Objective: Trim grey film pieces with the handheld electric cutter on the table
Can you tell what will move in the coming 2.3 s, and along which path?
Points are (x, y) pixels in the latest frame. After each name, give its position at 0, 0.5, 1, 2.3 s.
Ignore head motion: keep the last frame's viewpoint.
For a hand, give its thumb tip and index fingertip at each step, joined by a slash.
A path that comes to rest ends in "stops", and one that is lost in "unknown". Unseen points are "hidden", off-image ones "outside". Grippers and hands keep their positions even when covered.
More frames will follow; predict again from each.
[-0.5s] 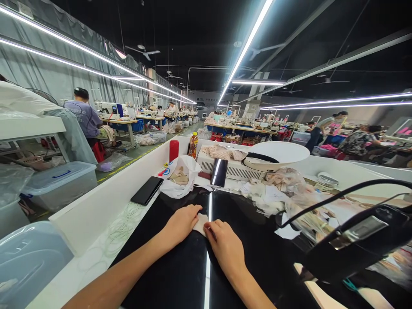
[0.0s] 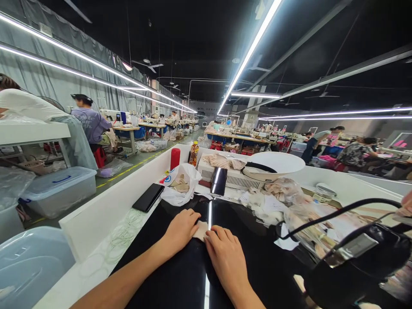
left hand: (195, 225)/(200, 217) (210, 232)/(215, 231) outside outside
right hand: (211, 234)/(207, 237) outside outside outside

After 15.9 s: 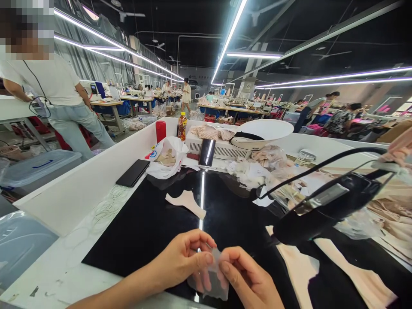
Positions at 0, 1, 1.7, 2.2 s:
grey translucent film piece: (210, 276) (209, 257) stops
left hand: (216, 256)/(213, 250) (203, 253)/(198, 258) stops
right hand: (220, 259)/(219, 273) (220, 258)/(215, 254) stops

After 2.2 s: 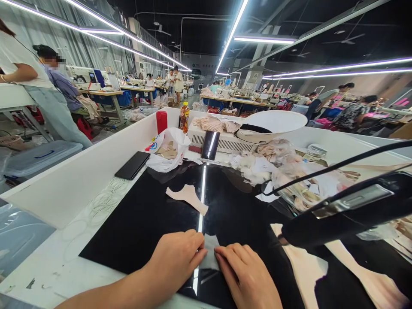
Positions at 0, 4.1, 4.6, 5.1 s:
black handheld electric cutter: (351, 209) hidden hidden (281, 201)

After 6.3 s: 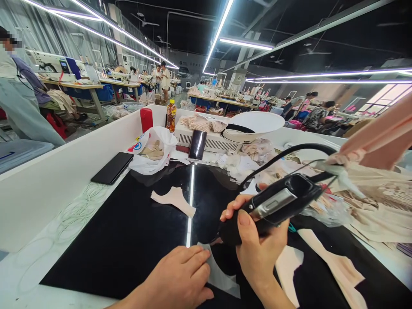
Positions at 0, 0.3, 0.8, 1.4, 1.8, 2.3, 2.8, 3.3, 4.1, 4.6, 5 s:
grey translucent film piece: (217, 274) (217, 274) (217, 273) (217, 275) (216, 274) (217, 274) (216, 272) (218, 272) (216, 268) (217, 267) (194, 266)
black handheld electric cutter: (270, 207) (263, 208) (262, 206) (257, 208) (254, 204) (255, 204) (327, 252) (339, 262) (353, 275) (345, 271) (288, 249)
left hand: (218, 295)/(206, 274) (218, 294)/(207, 273) (218, 293)/(207, 273) (218, 293)/(207, 273) (218, 296)/(208, 272) (218, 297)/(208, 271) (215, 293)/(210, 272) (216, 291)/(211, 274) outside/(229, 291) outside/(230, 287) (165, 282)/(177, 264)
right hand: (238, 207)/(261, 195) (231, 209)/(254, 196) (230, 207)/(251, 194) (227, 208)/(250, 189) (225, 205)/(247, 186) (227, 203)/(249, 186) (282, 248)/(298, 221) (292, 251)/(316, 228) (296, 261)/(317, 233) (296, 260)/(317, 235) (248, 248)/(265, 217)

